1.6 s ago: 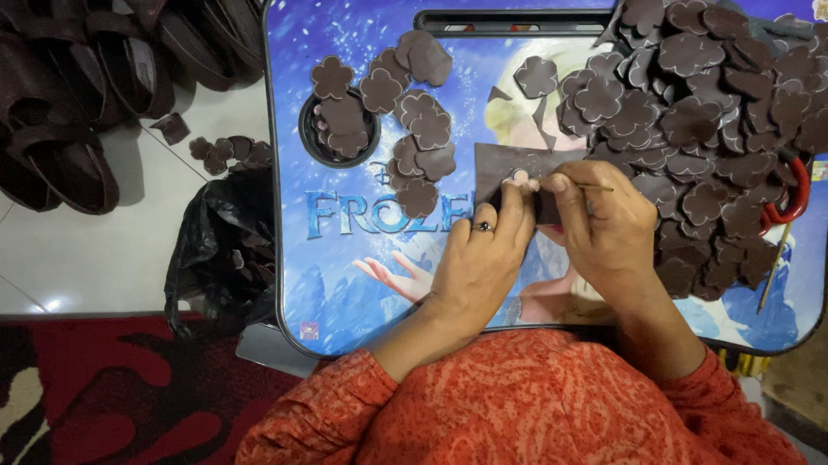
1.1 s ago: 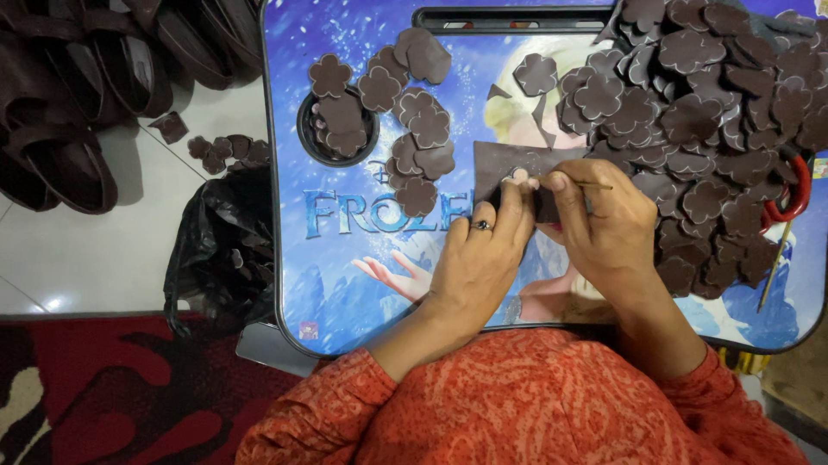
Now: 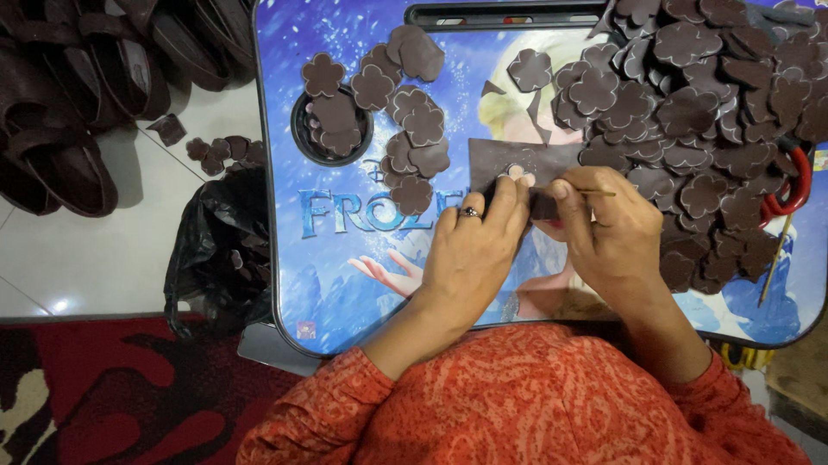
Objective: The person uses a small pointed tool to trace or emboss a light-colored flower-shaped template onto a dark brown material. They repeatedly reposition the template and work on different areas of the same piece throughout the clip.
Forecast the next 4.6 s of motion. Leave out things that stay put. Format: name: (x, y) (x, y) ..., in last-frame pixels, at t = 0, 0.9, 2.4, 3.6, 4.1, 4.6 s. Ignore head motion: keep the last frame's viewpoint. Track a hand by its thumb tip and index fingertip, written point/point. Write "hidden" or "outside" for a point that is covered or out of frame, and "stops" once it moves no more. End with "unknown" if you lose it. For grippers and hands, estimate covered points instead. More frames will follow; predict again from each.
thin pointed tracing tool: (586, 191) (578, 199) (565, 202) (567, 204) (576, 196) (557, 194)
left hand: (500, 227)/(519, 176) (516, 195)/(520, 183) (500, 195)/(516, 180) (504, 199)/(511, 189) (507, 234)/(512, 193) (504, 233)/(513, 195)
right hand: (556, 182)/(565, 183) (551, 194)/(560, 193) (534, 198)/(538, 194) (538, 196)/(544, 192) (543, 186)/(547, 184) (524, 188)/(529, 186)

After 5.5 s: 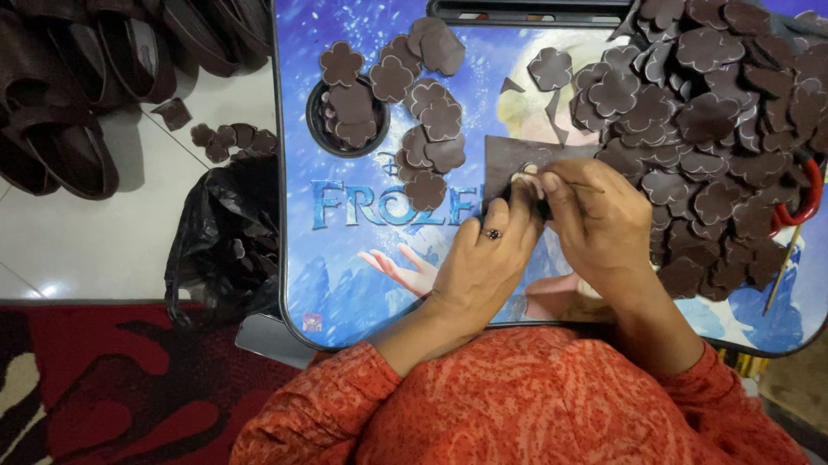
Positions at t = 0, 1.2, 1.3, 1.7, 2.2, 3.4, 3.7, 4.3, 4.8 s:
light flower-shaped template: (527, 180) (532, 177) (532, 177) (532, 177) (531, 178) (464, 155) (473, 161) (537, 207) (550, 230)
thin pointed tracing tool: (578, 185) (603, 184) (606, 186) (608, 189) (607, 190) (546, 171) (551, 174) (567, 207) (579, 232)
left hand: (516, 231)/(528, 186) (522, 225)/(534, 176) (518, 226)/(535, 177) (515, 224)/(533, 176) (516, 223)/(535, 177) (448, 160)/(437, 155) (457, 161)/(447, 154) (527, 205)/(520, 197) (469, 201)/(459, 177)
right hand: (549, 175)/(551, 175) (576, 173)/(581, 174) (576, 176)/(585, 177) (577, 176)/(585, 179) (577, 178)/(585, 181) (526, 189)/(544, 149) (531, 181)/(551, 159) (690, 197)/(719, 167) (562, 230)/(558, 216)

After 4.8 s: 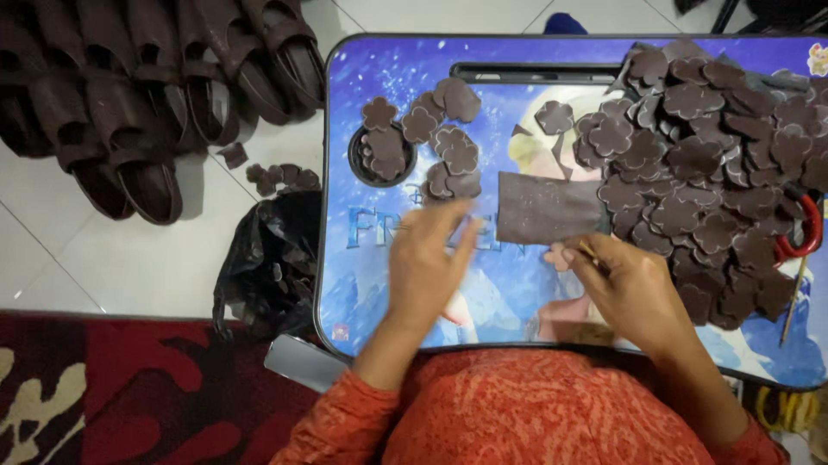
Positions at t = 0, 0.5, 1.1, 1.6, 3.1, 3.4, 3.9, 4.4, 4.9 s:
light flower-shaped template: (559, 256) (558, 258) (592, 211) (582, 188) (581, 197) (585, 194) (548, 210) (539, 210) (538, 210)
thin pointed tracing tool: (586, 258) (589, 260) (616, 218) (639, 181) (645, 193) (651, 193) (607, 195) (566, 197) (562, 198)
brown flower cutout: (463, 183) (466, 192) (542, 200) (542, 193) (545, 189) hidden hidden hidden hidden
left hand: (481, 225)/(473, 204) (462, 220)/(456, 217) (520, 228)/(521, 178) (525, 221)/(528, 187) (520, 202)/(522, 174) (521, 222)/(532, 206) (515, 220)/(512, 203) (516, 222)/(514, 209) (523, 222)/(519, 203)
right hand: (570, 256)/(566, 243) (567, 256)/(562, 246) (610, 212)/(606, 202) (604, 184)/(597, 180) (603, 192)/(596, 186) (607, 190)/(597, 187) (565, 204)/(558, 198) (550, 203)/(549, 187) (548, 203)/(547, 188)

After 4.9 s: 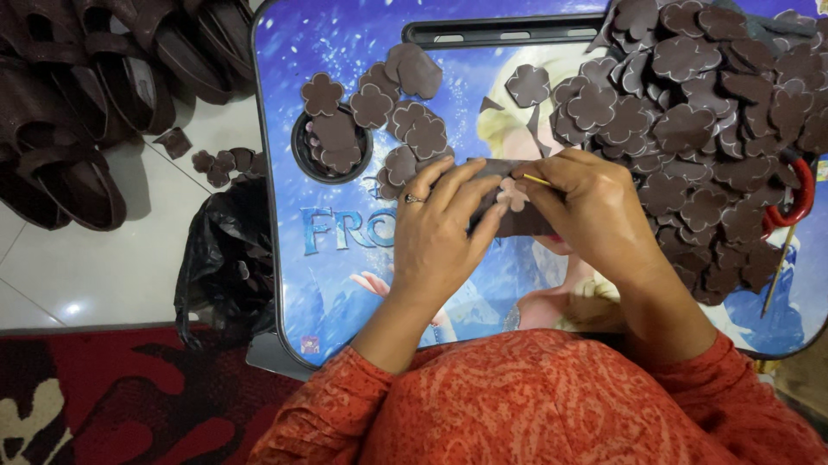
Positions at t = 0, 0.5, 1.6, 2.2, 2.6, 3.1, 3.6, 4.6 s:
thin pointed tracing tool: (538, 180) (568, 208) (553, 216) (554, 216) (550, 216) (551, 217) (550, 217) hidden
left hand: (497, 208)/(491, 188) (501, 206)/(493, 193) (495, 203)/(496, 179) (497, 203)/(496, 179) (495, 202)/(490, 178) (495, 203)/(493, 181) (485, 200)/(492, 181) (498, 217)/(516, 188)
right hand: (523, 185)/(522, 168) (544, 215)/(552, 186) (533, 208)/(538, 185) (532, 208)/(539, 185) (531, 208)/(537, 186) (530, 207)/(537, 185) (530, 206)/(536, 186) (577, 194)/(573, 192)

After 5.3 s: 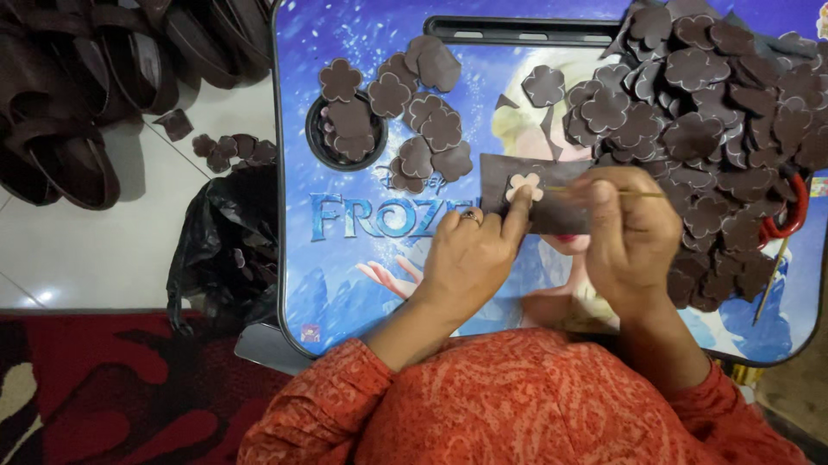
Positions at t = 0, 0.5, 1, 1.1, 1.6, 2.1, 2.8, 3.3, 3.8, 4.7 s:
thin pointed tracing tool: (608, 192) (586, 195) (568, 196) (566, 196) (564, 198) (612, 196) (562, 210) (561, 205) (563, 198) (563, 185)
dark brown rectangular sheet: (537, 195) (559, 191) (560, 189) (561, 188) (568, 187) (547, 192) (522, 187) stops
left hand: (502, 232)/(522, 187) (519, 212)/(519, 179) (515, 209)/(510, 173) (516, 209)/(510, 173) (516, 210)/(518, 176) (510, 235)/(524, 188) (511, 243)/(521, 208) (513, 242)/(522, 198) (513, 237)/(522, 194) (513, 237)/(522, 187)
right hand: (598, 181)/(577, 192) (600, 205)/(578, 191) (542, 206)/(551, 187) (542, 208)/(550, 189) (543, 205)/(551, 190) (584, 186)/(571, 181) (532, 202)/(530, 200) (532, 199)/(530, 196) (534, 190)/(527, 192) (537, 177)/(537, 182)

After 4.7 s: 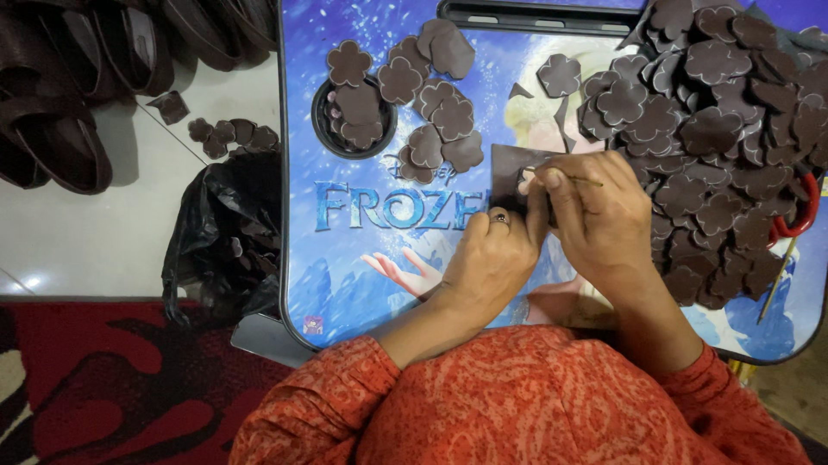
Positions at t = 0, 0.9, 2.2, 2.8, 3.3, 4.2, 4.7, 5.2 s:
thin pointed tracing tool: (576, 178) (592, 178) (609, 182) (607, 189) (605, 196) (601, 200) (600, 210) (578, 204)
left hand: (520, 231)/(532, 180) (520, 230)/(534, 177) (523, 223)/(539, 176) (524, 225)/(540, 183) (521, 216)/(542, 174) (521, 212)/(544, 183) (512, 199)/(540, 180) (510, 192)/(539, 179)
right hand: (549, 170)/(548, 175) (565, 166)/(563, 172) (584, 171)/(586, 176) (581, 179)/(582, 184) (578, 188)/(582, 191) (577, 192)/(578, 197) (568, 200)/(564, 207) (548, 196)/(546, 201)

